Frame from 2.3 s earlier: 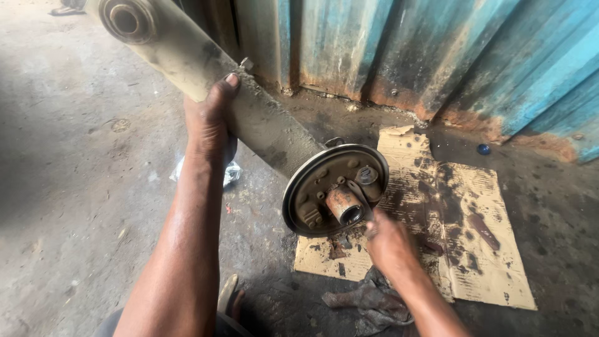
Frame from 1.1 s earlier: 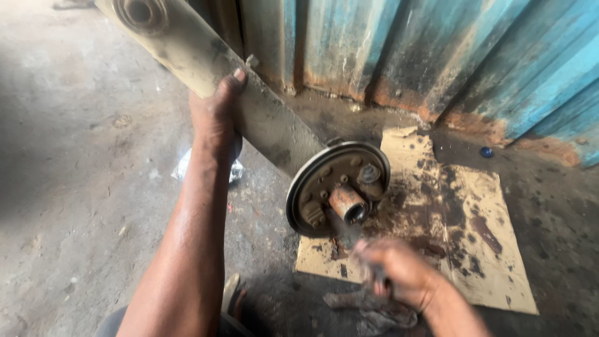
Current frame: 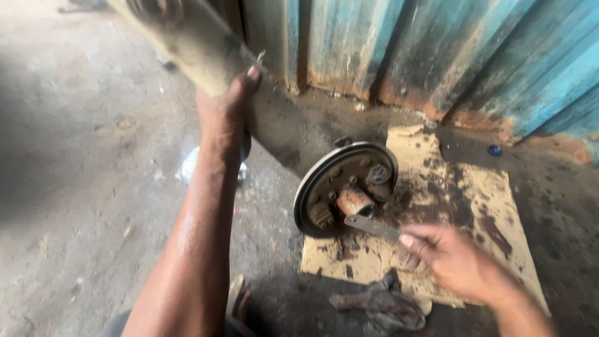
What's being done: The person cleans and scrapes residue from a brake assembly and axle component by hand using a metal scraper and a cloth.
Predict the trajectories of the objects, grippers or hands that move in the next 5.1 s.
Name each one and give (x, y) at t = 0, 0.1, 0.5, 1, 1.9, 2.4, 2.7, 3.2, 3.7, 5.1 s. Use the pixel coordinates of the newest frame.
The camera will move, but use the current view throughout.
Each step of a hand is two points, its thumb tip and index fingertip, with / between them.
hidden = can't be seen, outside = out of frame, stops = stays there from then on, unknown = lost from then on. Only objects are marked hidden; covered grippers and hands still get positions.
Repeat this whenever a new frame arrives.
brake backing plate with beige axle arm: (298, 142) (302, 140) (312, 139) (307, 138) (307, 137) (307, 136) (307, 135) (301, 137) (298, 139) (298, 143)
flat metal scraper: (379, 229) (391, 200) (395, 211) (391, 198) (384, 205) (371, 203) (381, 202) (396, 210) (375, 239) (425, 195)
left hand: (255, 71)/(233, 49) (263, 76)/(245, 48) (283, 71)/(267, 39) (282, 72)/(261, 38) (279, 67)/(254, 33) (277, 71)/(253, 39) (278, 70)/(250, 36) (263, 75)/(241, 48) (257, 74)/(228, 49) (244, 84)/(228, 55)
right hand: (405, 235)/(399, 243) (416, 223)/(403, 215) (410, 223)/(398, 214) (413, 217)/(404, 201) (403, 224)/(398, 209) (395, 226)/(385, 211) (405, 225)/(396, 210) (414, 234)/(414, 227) (371, 247)/(367, 247) (409, 212)/(412, 207)

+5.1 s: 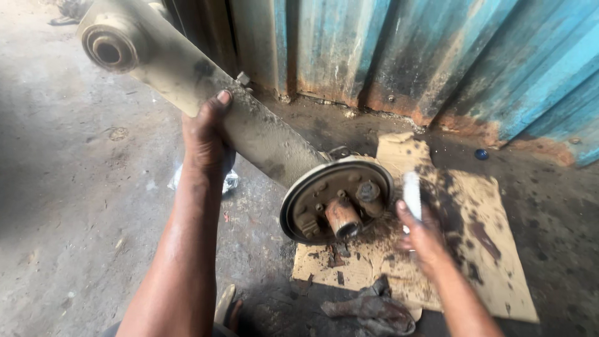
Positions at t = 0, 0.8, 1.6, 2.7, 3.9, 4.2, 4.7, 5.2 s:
brake backing plate with beige axle arm: (281, 154) (330, 219) (315, 237) (321, 231) (324, 240) (344, 223) (329, 205) (328, 199)
flat metal scraper: (412, 201) (422, 228) (381, 219) (378, 233) (398, 253) (417, 212) (392, 199) (395, 195)
left hand: (225, 100)/(212, 72) (254, 142)/(261, 143) (341, 196)/(322, 195) (340, 188)/(318, 188) (338, 195)/(322, 197) (336, 190)/(327, 194) (329, 158)/(317, 160) (325, 160)/(313, 164)
right hand: (397, 219)/(400, 214) (414, 238)/(414, 245) (399, 229)/(386, 213) (377, 244)/(376, 222) (374, 250)/(387, 253) (396, 220)/(408, 226) (372, 191)/(387, 195) (373, 191)/(394, 204)

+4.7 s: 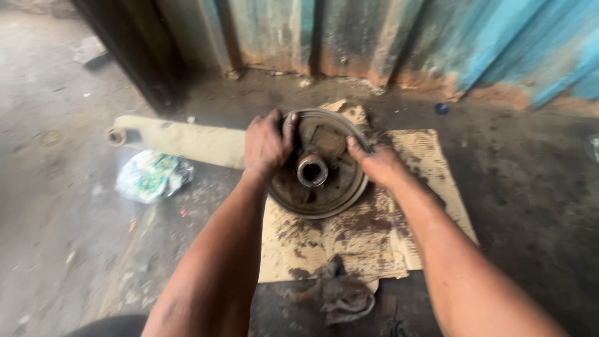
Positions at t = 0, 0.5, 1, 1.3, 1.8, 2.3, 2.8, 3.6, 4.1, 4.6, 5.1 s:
flat metal scraper: (365, 145) (368, 140) (343, 139) (337, 132) (330, 129) (352, 132) (350, 131) (344, 136) (342, 133) (326, 128) (336, 142)
left hand: (295, 107)/(283, 111) (290, 110)/(278, 116) (295, 115)/(277, 119) (304, 122)/(282, 119) (300, 119)/(278, 120) (295, 115)/(273, 115) (298, 116)/(276, 116) stops
right hand: (344, 139)/(361, 142) (345, 138)/(368, 150) (349, 150)/(352, 134) (333, 141)/(339, 132) (332, 141)/(333, 131) (345, 143)/(348, 136) (352, 139)/(345, 132) (350, 143)/(349, 138) (348, 140)/(346, 131) (334, 144)/(333, 134) (345, 157)/(341, 148)

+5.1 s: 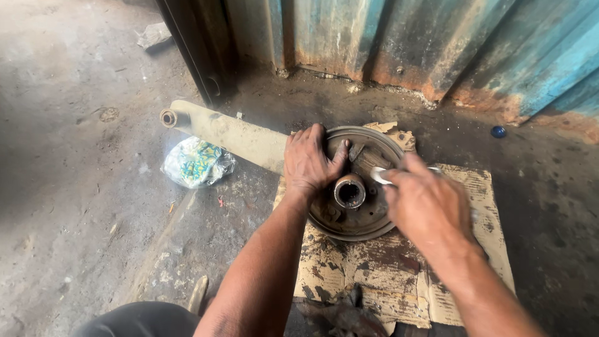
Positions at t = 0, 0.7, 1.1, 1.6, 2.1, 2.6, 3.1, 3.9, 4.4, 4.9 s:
flat metal scraper: (385, 175) (366, 155) (362, 170) (380, 156) (379, 146) (355, 152) (372, 148) (374, 156) (376, 158) (358, 158)
left hand: (346, 145)/(322, 142) (348, 147)/(325, 142) (349, 148)/(326, 139) (348, 147)/(324, 140) (343, 144)/(318, 137) (343, 148)/(320, 137) (343, 147)/(320, 139) (342, 145)/(317, 136) (345, 149)/(320, 140) (346, 157)/(323, 140)
right hand: (393, 192)/(389, 181) (387, 149)/(367, 154) (390, 163)/(362, 168) (390, 165)/(375, 159) (386, 166)/(375, 159) (371, 158)/(361, 149) (387, 152)/(361, 157) (392, 163)/(362, 163) (389, 172)/(370, 171) (371, 160)/(358, 152)

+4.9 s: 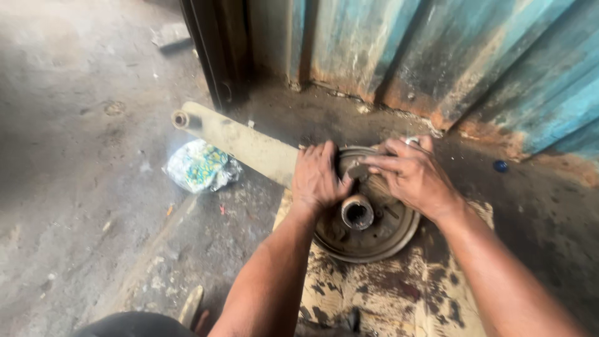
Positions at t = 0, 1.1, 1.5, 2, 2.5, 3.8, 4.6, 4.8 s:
brake backing plate with beige axle arm: (349, 202) (351, 192) (351, 195) (351, 192) (348, 192) (348, 183) (345, 195) (348, 188)
flat metal scraper: (365, 168) (374, 162) (376, 162) (405, 173) (430, 169) (384, 166) (382, 173) (394, 174)
left hand: (353, 166)/(332, 147) (361, 158)/(336, 147) (359, 155)/(335, 145) (362, 152)/(335, 142) (357, 155)/(332, 146) stops
right hand: (378, 171)/(366, 162) (397, 169)/(385, 162) (389, 163)/(381, 160) (403, 178)/(394, 173) (435, 176)/(437, 160) (374, 173)/(377, 166) (376, 170)/(380, 161) (372, 165)/(380, 158)

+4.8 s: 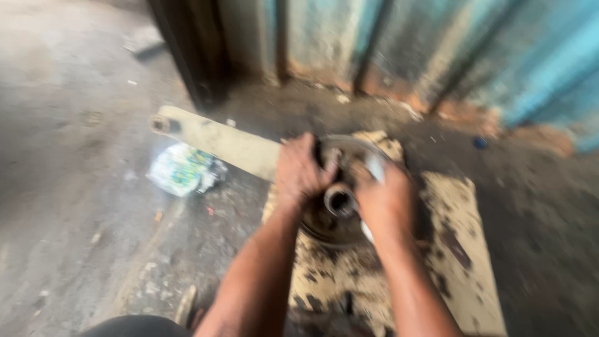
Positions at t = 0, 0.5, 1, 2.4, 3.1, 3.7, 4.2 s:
flat metal scraper: (374, 173) (367, 165) (382, 167) (375, 160) (387, 169) (381, 164) (391, 150)
right hand: (354, 167)/(361, 159) (365, 172)/(373, 158) (384, 172)/(380, 153) (387, 170)/(380, 155) (387, 174)/(385, 160) (391, 172)/(385, 162) (386, 155)/(388, 138)

